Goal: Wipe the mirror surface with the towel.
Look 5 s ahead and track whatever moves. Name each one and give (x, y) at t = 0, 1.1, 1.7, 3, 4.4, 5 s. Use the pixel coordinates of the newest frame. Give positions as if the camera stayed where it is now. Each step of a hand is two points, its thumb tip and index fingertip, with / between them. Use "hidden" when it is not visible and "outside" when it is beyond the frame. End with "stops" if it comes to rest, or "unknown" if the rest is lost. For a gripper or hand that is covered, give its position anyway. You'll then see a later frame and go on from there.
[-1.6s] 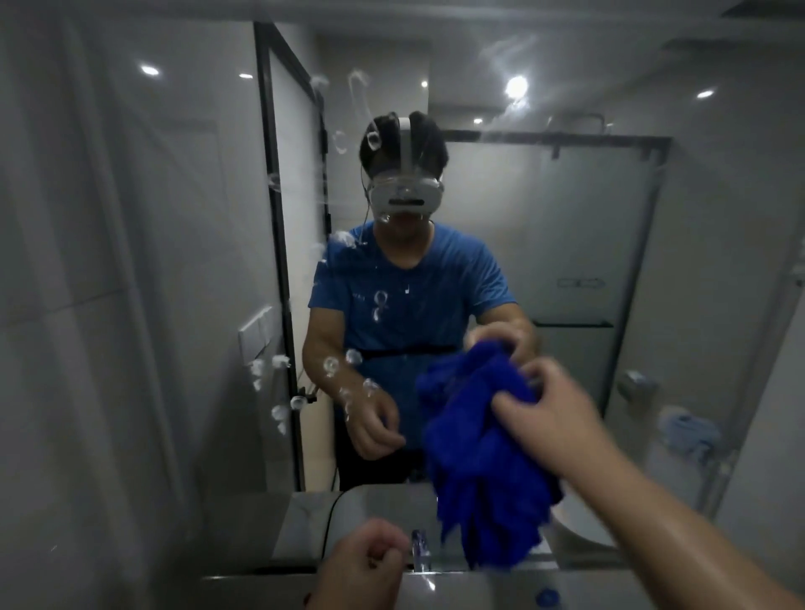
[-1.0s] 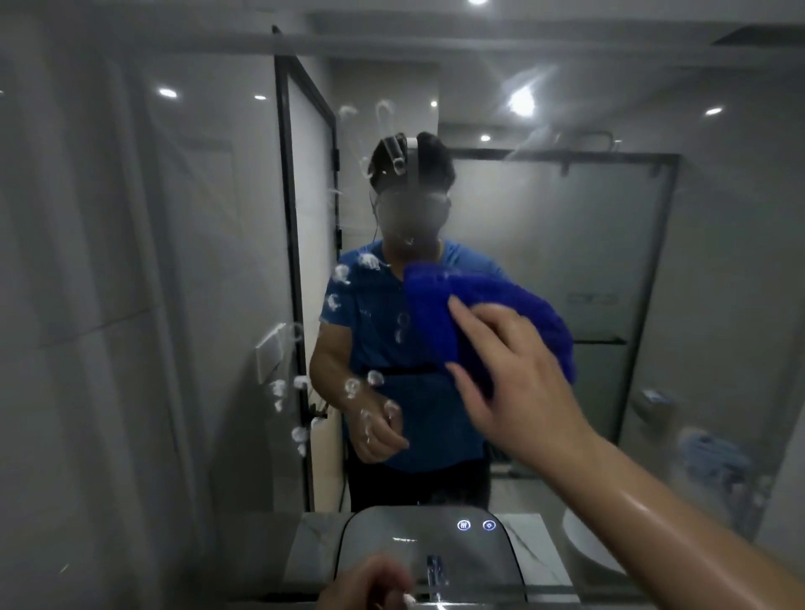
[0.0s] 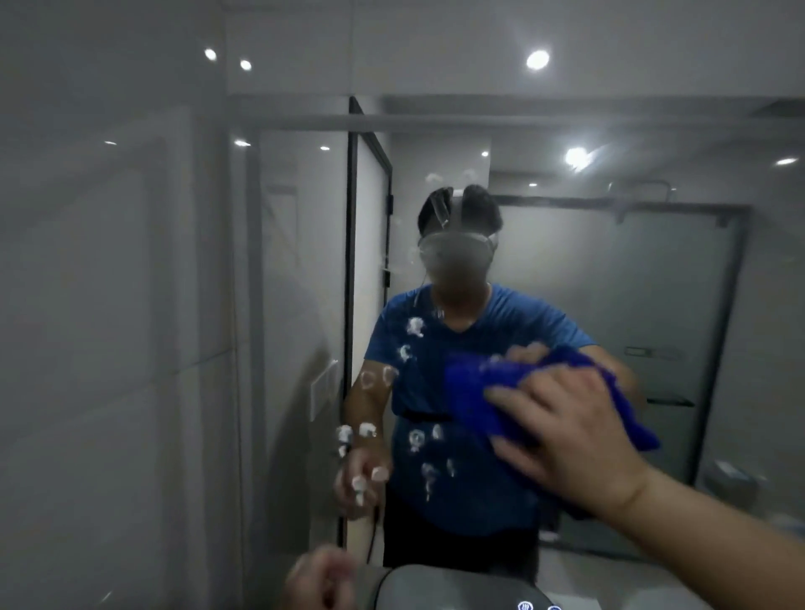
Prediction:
blue towel: (543, 415) (479, 191) (352, 482) (543, 504) (385, 486) outside
left hand: (347, 572)/(359, 542) (295, 338)/(303, 329) (283, 352)/(308, 329) (289, 352)/(305, 331) (294, 347)/(307, 327) (434, 420)/(410, 406)
right hand: (493, 421)/(496, 381) (450, 147)/(488, 116) (299, 517)/(313, 452) (557, 477)/(551, 431) (376, 485)/(395, 436) outside

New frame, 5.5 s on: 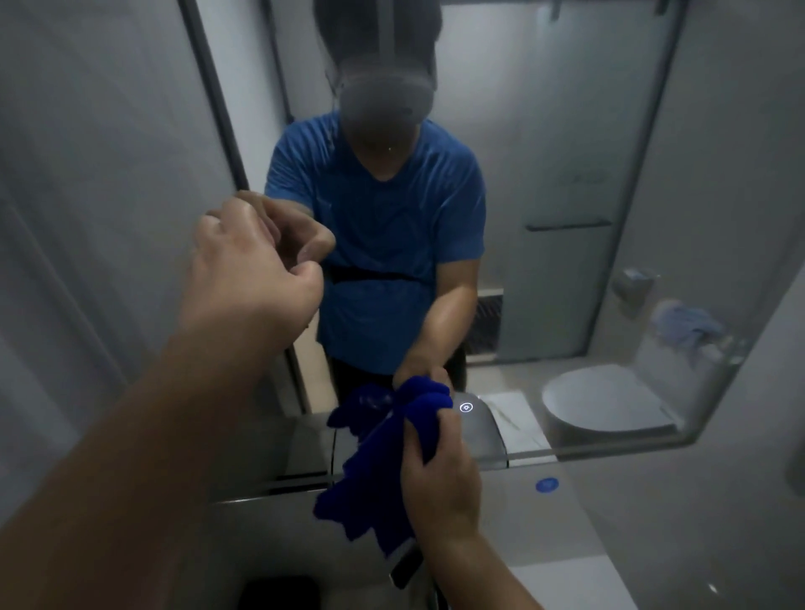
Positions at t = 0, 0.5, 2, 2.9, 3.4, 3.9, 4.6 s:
blue towel: (387, 472) (531, 468) (651, 257) (527, 161) outside (554, 123) outside
left hand: (314, 256)/(268, 236) (393, 276)/(383, 274) (396, 249)/(402, 209) (284, 145)/(307, 83) (294, 150)/(302, 85) (295, 141)/(308, 52) (325, 138)/(318, 98)
right hand: (411, 427)/(422, 420) (549, 433)/(556, 439) (584, 260)/(634, 172) (443, 221)/(460, 102) outside (482, 200)/(489, 87) outside

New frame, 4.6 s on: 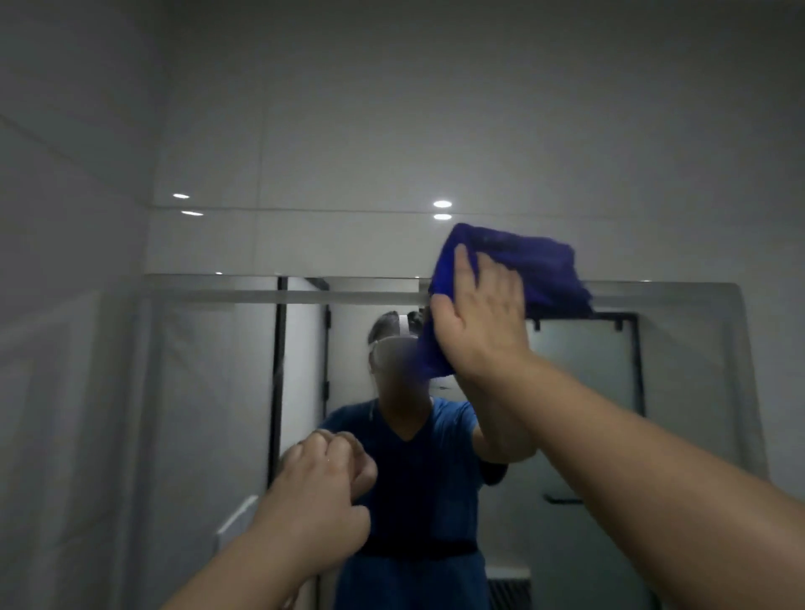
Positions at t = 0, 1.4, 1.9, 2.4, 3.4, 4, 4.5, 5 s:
blue towel: (501, 289) (319, 295) (352, 319) (231, 317) (648, 323) (629, 338) (720, 360) (645, 336)
left hand: (356, 503)/(356, 471) (341, 276)/(318, 258) (359, 308)/(367, 266) (257, 298)/(233, 263) (601, 289)/(646, 265) (573, 312)/(555, 283) (586, 321)/(554, 285) (570, 309)/(556, 287)
right hand: (445, 290)/(471, 251) (521, 293)/(515, 297) unknown

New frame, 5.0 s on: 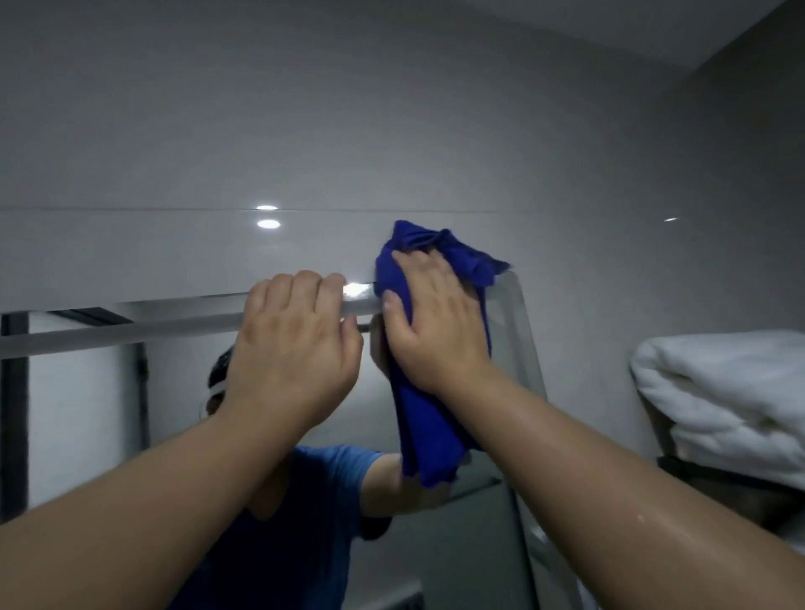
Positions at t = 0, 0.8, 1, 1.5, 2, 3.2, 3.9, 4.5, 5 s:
blue towel: (434, 337) (499, 392) (512, 449) outside (520, 406) (541, 467) outside outside outside
left hand: (344, 319)/(331, 293) (394, 437)/(398, 366) (399, 438)/(398, 365) (393, 439)/(398, 364) (435, 551)/(450, 470) outside/(495, 584) outside/(497, 587) outside/(500, 588) outside/(492, 588)
right hand: (392, 292)/(402, 254) (514, 302)/(530, 305) (525, 359)/(538, 358) (555, 527)/(583, 505) (504, 345)/(535, 315) (520, 438)/(547, 379) outside (552, 592)/(581, 541) outside

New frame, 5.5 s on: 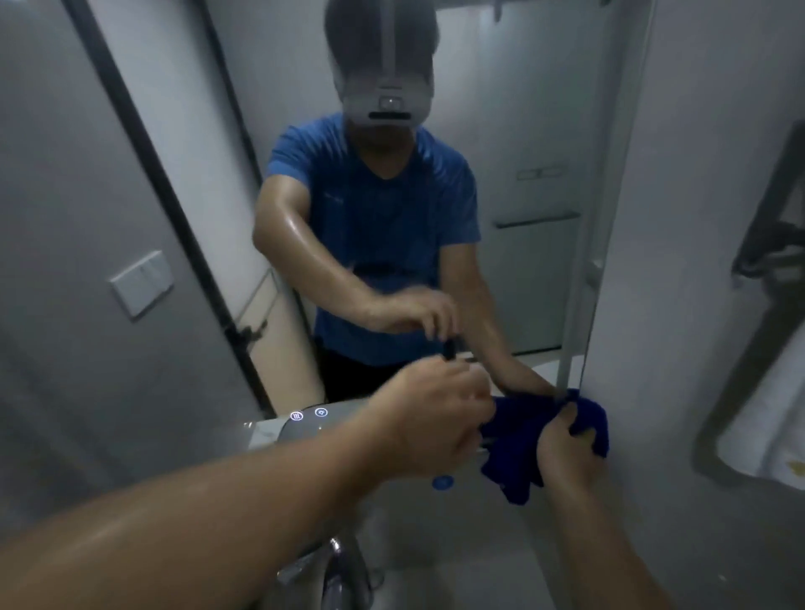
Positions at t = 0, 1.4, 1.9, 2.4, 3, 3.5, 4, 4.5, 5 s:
blue towel: (543, 443) (529, 457) (482, 461) (381, 482) (252, 498) (132, 517) (295, 486) (70, 377) (247, 495)
left hand: (472, 414)/(478, 404) (513, 428)/(525, 429) (470, 437)/(475, 433) (397, 470)/(398, 450) (246, 455)/(279, 458) (101, 480)/(150, 478) (232, 455)/(278, 455) (115, 382)/(98, 351) (261, 500)/(239, 457)
right hand: (578, 406)/(584, 430) (512, 358)/(503, 353) (488, 365)/(505, 350) (423, 411)/(423, 398) (240, 351)/(249, 364) (161, 325)/(201, 375) (148, 328)/(199, 375) (160, 326)/(202, 371) (172, 328)/(196, 369)

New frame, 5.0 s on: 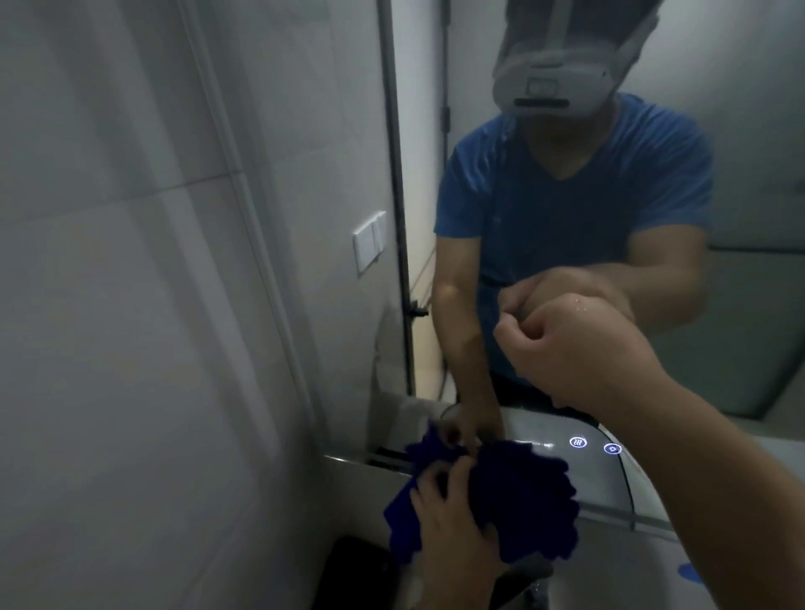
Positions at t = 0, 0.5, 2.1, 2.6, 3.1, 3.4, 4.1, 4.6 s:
blue towel: (484, 506) (289, 328) hidden hidden (247, 17) outside outside outside
left hand: (502, 519)/(475, 457) (294, 351)/(262, 328) unknown
right hand: (506, 310)/(526, 365) (504, 313)/(529, 370) (445, 156)/(448, 138) (449, 195)/(430, 102) (448, 204)/(431, 102) (457, 212)/(424, 111) outside outside

